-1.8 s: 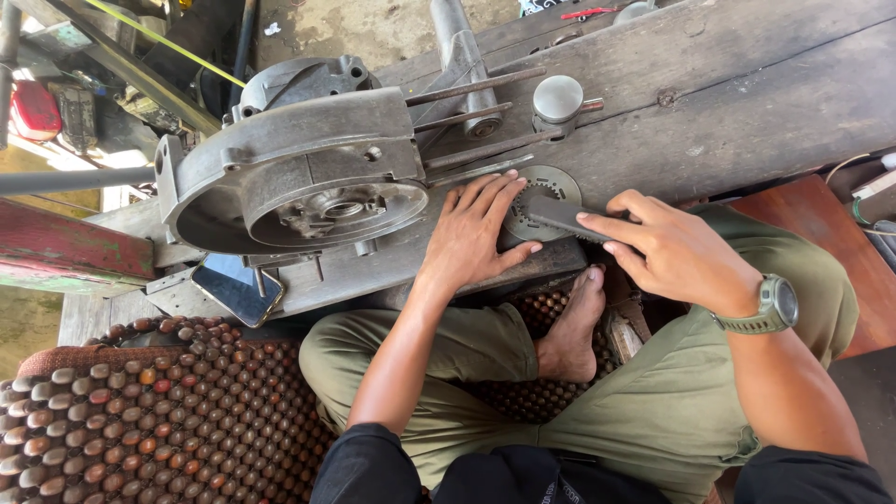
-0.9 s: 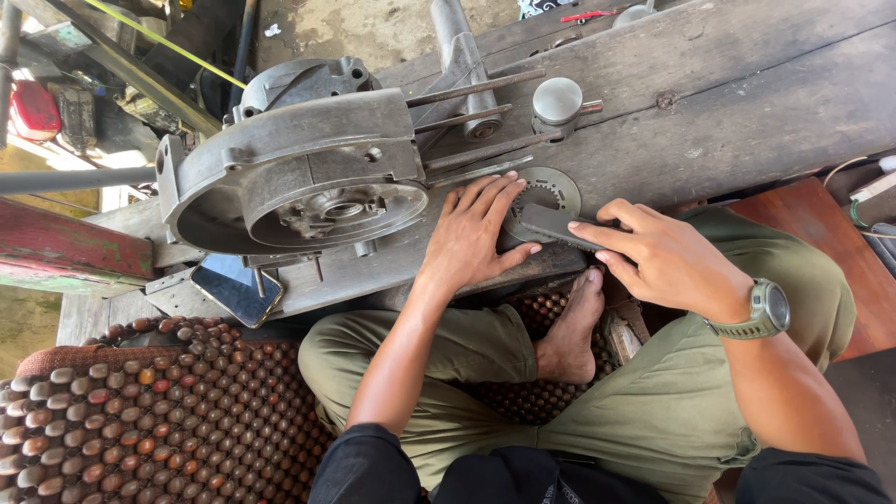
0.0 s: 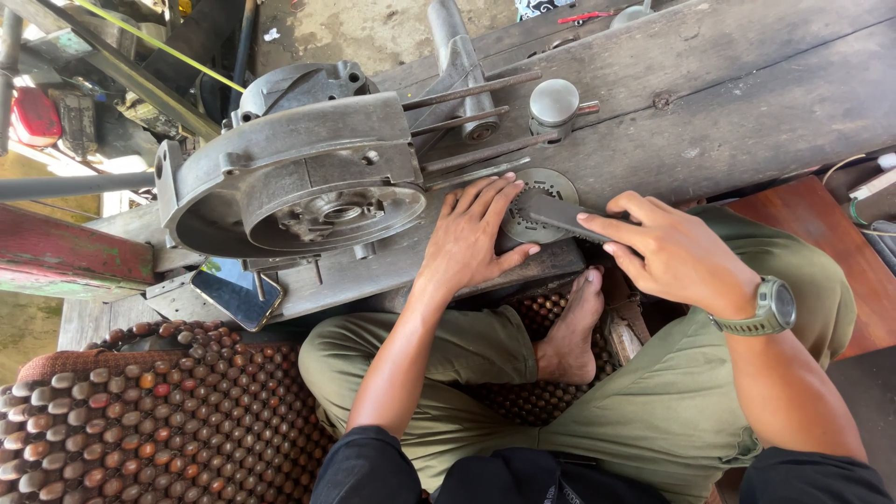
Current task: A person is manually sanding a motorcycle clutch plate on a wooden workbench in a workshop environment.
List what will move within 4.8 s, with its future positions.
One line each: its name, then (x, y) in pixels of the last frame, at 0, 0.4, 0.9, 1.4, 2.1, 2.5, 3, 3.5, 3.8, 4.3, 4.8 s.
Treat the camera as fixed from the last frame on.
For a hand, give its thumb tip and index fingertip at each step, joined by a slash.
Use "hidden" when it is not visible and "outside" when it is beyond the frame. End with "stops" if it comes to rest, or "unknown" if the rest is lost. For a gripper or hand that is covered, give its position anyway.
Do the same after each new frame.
flat dark gray metal file: (564, 216) (562, 218) (557, 224) (565, 215) (561, 222) (560, 225) (564, 217) (561, 221) (566, 214) (553, 230) (558, 223)
right hand: (611, 246)/(583, 219) (607, 248)/(579, 222) (602, 253)/(573, 228) (615, 245)/(585, 218) (607, 252)/(578, 225) (605, 254)/(575, 227) (610, 250)/(582, 220) (604, 255)/(577, 226) (615, 246)/(586, 220) (598, 260)/(568, 234) (604, 254)/(574, 227)

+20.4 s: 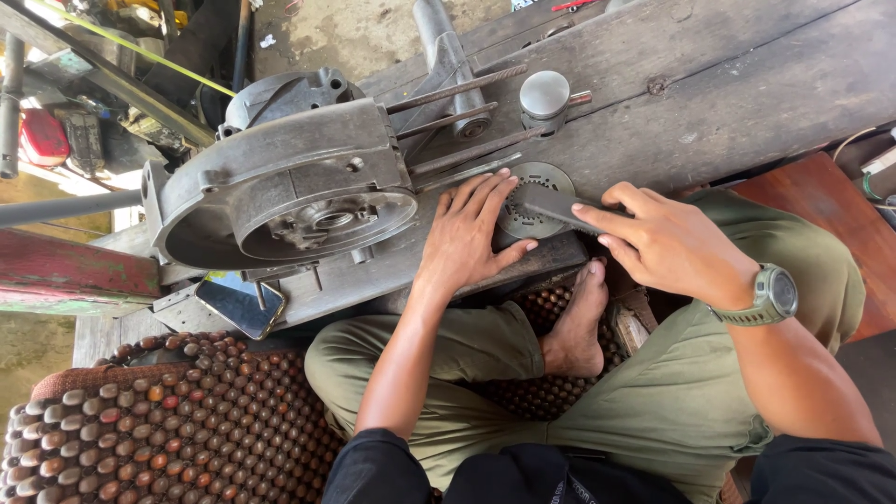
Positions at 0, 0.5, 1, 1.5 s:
right hand: (607, 240)/(580, 210) (597, 250)/(568, 224) (607, 240)/(578, 211) (596, 250)/(569, 224)

